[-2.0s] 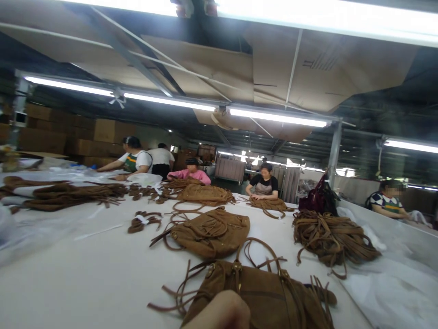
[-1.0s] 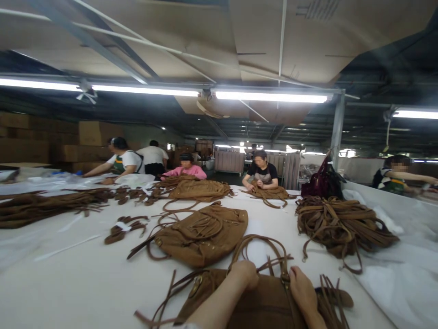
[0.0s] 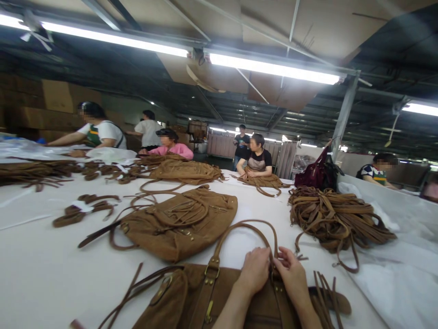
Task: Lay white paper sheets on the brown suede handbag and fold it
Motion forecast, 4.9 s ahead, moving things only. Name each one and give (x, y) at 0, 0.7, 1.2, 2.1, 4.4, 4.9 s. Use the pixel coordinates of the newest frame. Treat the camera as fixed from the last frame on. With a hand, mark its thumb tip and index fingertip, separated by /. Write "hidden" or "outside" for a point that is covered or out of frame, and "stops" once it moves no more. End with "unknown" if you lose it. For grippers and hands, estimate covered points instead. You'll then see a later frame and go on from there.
brown suede handbag: (229, 303) (208, 311) (248, 302) (262, 278) (208, 288) (207, 286)
narrow white paper strip: hidden hidden hidden hidden (262, 271) (254, 225)
left hand: (266, 260)/(273, 254) (241, 253)/(247, 250) (246, 228)/(243, 202) (259, 217)/(256, 222) (251, 222)/(254, 228) (249, 218)/(252, 228)
right hand: (276, 258)/(277, 249) (263, 240)/(261, 225) (275, 232)/(270, 231) outside unknown

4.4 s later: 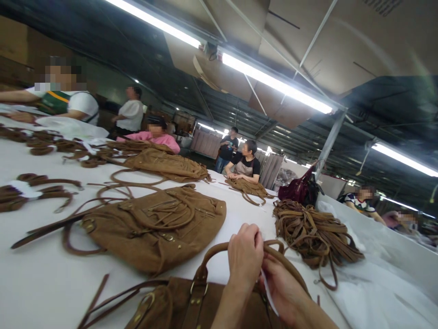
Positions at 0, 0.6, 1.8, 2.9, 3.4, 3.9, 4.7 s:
brown suede handbag: (205, 311) (207, 308) (209, 310) (210, 313) (214, 312) stops
narrow white paper strip: (268, 291) (264, 238) (262, 237) (261, 242) stops
left hand: (256, 234)/(260, 241) (258, 230)/(259, 240) (253, 237)/(263, 231) (255, 234)/(259, 239) (253, 243)/(258, 241) (254, 241)/(255, 243) (254, 241)/(260, 242)

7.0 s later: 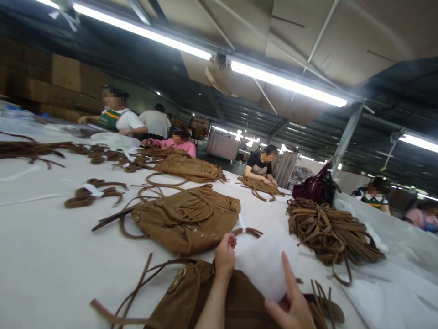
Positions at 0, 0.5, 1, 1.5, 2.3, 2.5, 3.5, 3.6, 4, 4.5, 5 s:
brown suede handbag: (240, 300) (240, 300) outside outside outside outside outside outside outside outside outside
white paper sheet: (266, 263) outside hidden hidden hidden hidden hidden hidden hidden hidden hidden

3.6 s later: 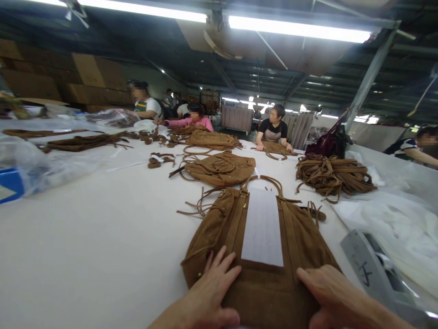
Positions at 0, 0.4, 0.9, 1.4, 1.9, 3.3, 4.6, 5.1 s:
brown suede handbag: (264, 254) (265, 256) (262, 252) (261, 245) (263, 248) (260, 235) (258, 230) (255, 230)
left hand: outside/(242, 271) outside/(239, 279) (235, 318)/(235, 261) (257, 284)/(247, 253) unknown
right hand: outside/(303, 289) (314, 304)/(322, 293) (325, 301)/(329, 287) (321, 259)/(335, 264) (317, 267)/(325, 266) (266, 265)/(255, 242) (271, 232)/(265, 225) (307, 263)/(303, 238)

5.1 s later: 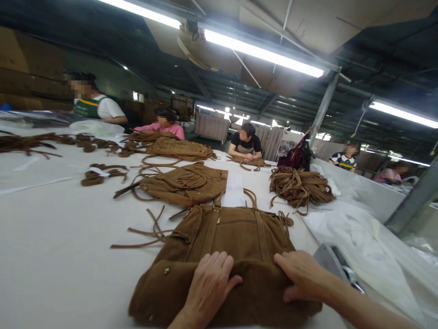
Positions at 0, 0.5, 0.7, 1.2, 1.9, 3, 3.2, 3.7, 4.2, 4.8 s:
brown suede handbag: (229, 258) (229, 259) (229, 256) (231, 261) (233, 262) (233, 261) (232, 261) (241, 270) (241, 269) (242, 266)
left hand: (236, 275)/(231, 271) (234, 273)/(233, 272) (231, 278)/(233, 286) (228, 301)/(228, 305) (225, 322)/(226, 319) (283, 325)/(290, 293) outside/(284, 298) (162, 319)/(188, 279) (154, 311)/(156, 302) (162, 316)/(160, 284)
right hand: (286, 300)/(282, 267) (302, 281)/(278, 265) (298, 279)/(278, 267) (301, 298)/(284, 285) (302, 314)/(286, 300) (286, 277)/(280, 247) (274, 273)/(275, 241) outside/(250, 289) (262, 324)/(251, 300) (259, 321)/(245, 314)

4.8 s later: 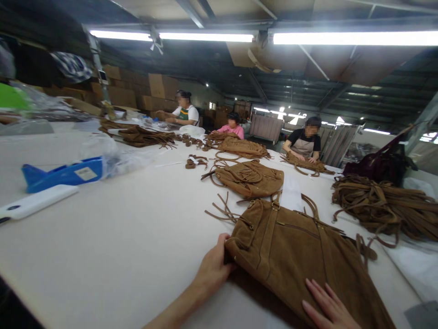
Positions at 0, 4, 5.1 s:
brown suede handbag: (301, 260) (288, 247) (300, 264)
white paper sheet: (292, 194) (292, 233) (294, 249)
left hand: (234, 267)/(233, 244) (292, 276)/(307, 274) (292, 313)/(300, 287)
right hand: (316, 322)/(302, 306) (307, 284)/(297, 262) outside

